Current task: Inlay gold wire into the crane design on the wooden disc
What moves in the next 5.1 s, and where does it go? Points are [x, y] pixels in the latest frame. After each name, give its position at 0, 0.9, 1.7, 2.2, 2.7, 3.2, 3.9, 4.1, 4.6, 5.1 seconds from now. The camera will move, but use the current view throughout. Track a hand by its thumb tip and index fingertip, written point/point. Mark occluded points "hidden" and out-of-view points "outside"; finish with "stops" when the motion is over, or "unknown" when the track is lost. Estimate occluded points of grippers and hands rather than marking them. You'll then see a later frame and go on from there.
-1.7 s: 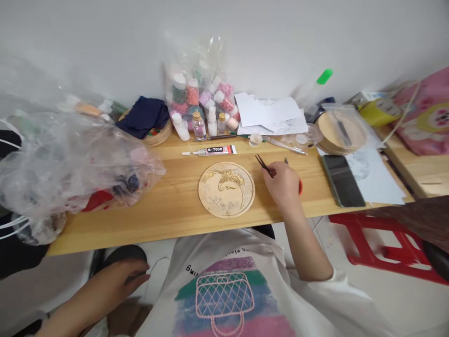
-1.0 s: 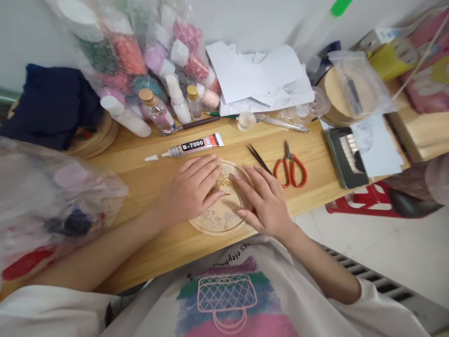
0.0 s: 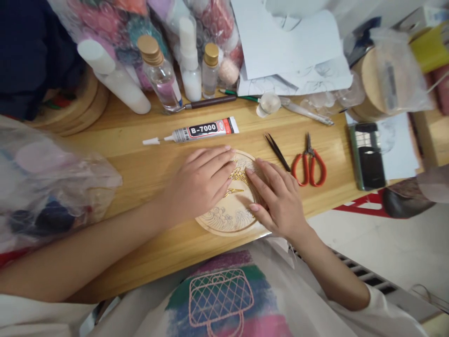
left hand: [231, 178]/[237, 168] [239, 203]/[242, 173] [240, 203]/[241, 173] [241, 203]/[242, 173] stops
right hand: [248, 206]/[246, 168] [249, 197]/[245, 164] stops

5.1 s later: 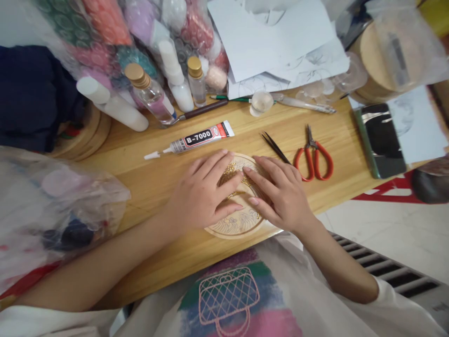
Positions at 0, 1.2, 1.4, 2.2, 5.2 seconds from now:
left hand: [241, 202]/[240, 175] [236, 196]/[240, 167] [236, 196]/[239, 168] [237, 196]/[238, 166] [193, 171]/[215, 146]
right hand: [248, 199]/[244, 170] [322, 181]/[324, 184] [370, 190]/[369, 195] [301, 195]/[300, 195] unknown

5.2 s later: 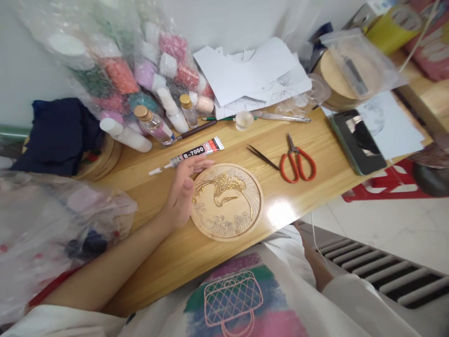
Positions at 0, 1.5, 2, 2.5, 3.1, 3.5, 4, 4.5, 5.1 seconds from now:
short piece of gold wire: hidden hidden hidden hidden hidden [169, 199] [234, 191] [249, 192] [257, 191]
left hand: [188, 180]/[207, 159] [196, 208]/[189, 185] [155, 222]/[145, 217] [175, 197]/[173, 184] [161, 207]/[163, 207] [163, 190]/[168, 192] [205, 198]/[208, 199] [240, 197]/[239, 200] [194, 207]/[190, 200]

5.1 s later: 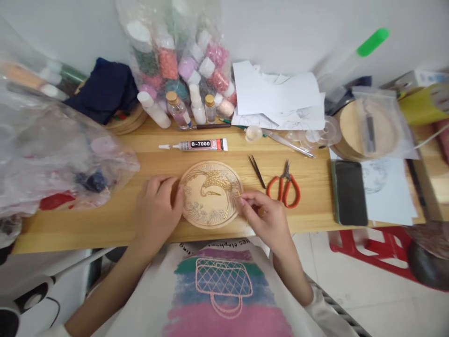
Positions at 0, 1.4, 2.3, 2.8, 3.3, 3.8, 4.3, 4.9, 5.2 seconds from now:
black tweezers: [257, 172] [257, 172] [257, 172] [257, 172] [256, 166] [278, 175] [306, 202] [318, 206] [315, 207]
short piece of gold wire: [237, 195] [234, 213] [241, 209] [240, 190] [248, 184] [278, 166] [313, 210] [327, 221] [326, 224]
left hand: [182, 186]/[182, 180] [229, 222]/[224, 233] [227, 220]/[229, 225] [221, 197]/[230, 199] [210, 166]/[218, 172] [228, 196]/[249, 179] [258, 243]/[292, 210] [275, 245]/[305, 223] [277, 247]/[311, 227]
right hand: [241, 201]/[237, 201] [237, 207]/[241, 223] [248, 202]/[245, 209] [248, 184]/[245, 193] [262, 172]/[257, 173] [293, 179]/[275, 168] [319, 201]/[286, 204] [335, 206]/[300, 213] [336, 202]/[293, 215]

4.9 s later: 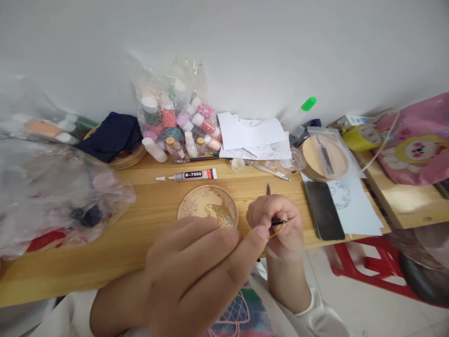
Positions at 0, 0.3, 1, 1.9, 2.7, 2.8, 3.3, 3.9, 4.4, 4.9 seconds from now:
black tweezers: [278, 221] [277, 223] [277, 225] [243, 201] [236, 208] [237, 212] [247, 214] [258, 236] [247, 239] [245, 237]
short piece of gold wire: [277, 230] [277, 232] [279, 230] hidden hidden hidden hidden [218, 227] stops
left hand: [248, 252]/[262, 232] [249, 253]/[266, 234] [244, 250]/[259, 235] [194, 221]/[198, 222] [206, 218]/[207, 222] [208, 220]/[210, 221] [212, 227]/[213, 232] [216, 235]/[216, 236] stops
right hand: [280, 220]/[264, 227] [280, 217]/[263, 230] [278, 218]/[267, 236] [236, 201]/[236, 194] [233, 207]/[230, 198] [233, 212]/[231, 202] [243, 220]/[246, 208] [242, 230]/[242, 223] [233, 235]/[234, 225] [231, 234]/[231, 227]

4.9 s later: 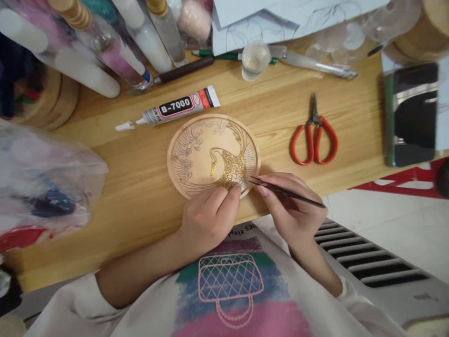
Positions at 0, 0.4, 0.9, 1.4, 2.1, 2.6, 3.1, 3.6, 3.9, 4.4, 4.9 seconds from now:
black tweezers: [286, 192] [285, 190] [280, 185] [279, 184] [279, 184] [278, 185] [278, 186] [278, 186] [278, 186] [286, 186] [284, 190]
left hand: [236, 194]/[240, 190] [236, 193]/[240, 190] [237, 193]/[240, 189] [235, 194]/[240, 188] [237, 193]/[241, 187] [237, 194]/[241, 188] [236, 189]/[236, 192] [234, 178]/[230, 181] [236, 173]/[227, 177] [237, 175]/[228, 178] [237, 175]/[229, 182]
right hand: [259, 188]/[260, 180] [258, 186]/[257, 179] [255, 182]/[252, 176] [254, 181]/[251, 177] [255, 182]/[252, 178] [255, 182]/[249, 177] [255, 182]/[250, 178] [255, 183]/[249, 177] [254, 183]/[249, 178] [260, 183]/[257, 177] [258, 186]/[256, 180]

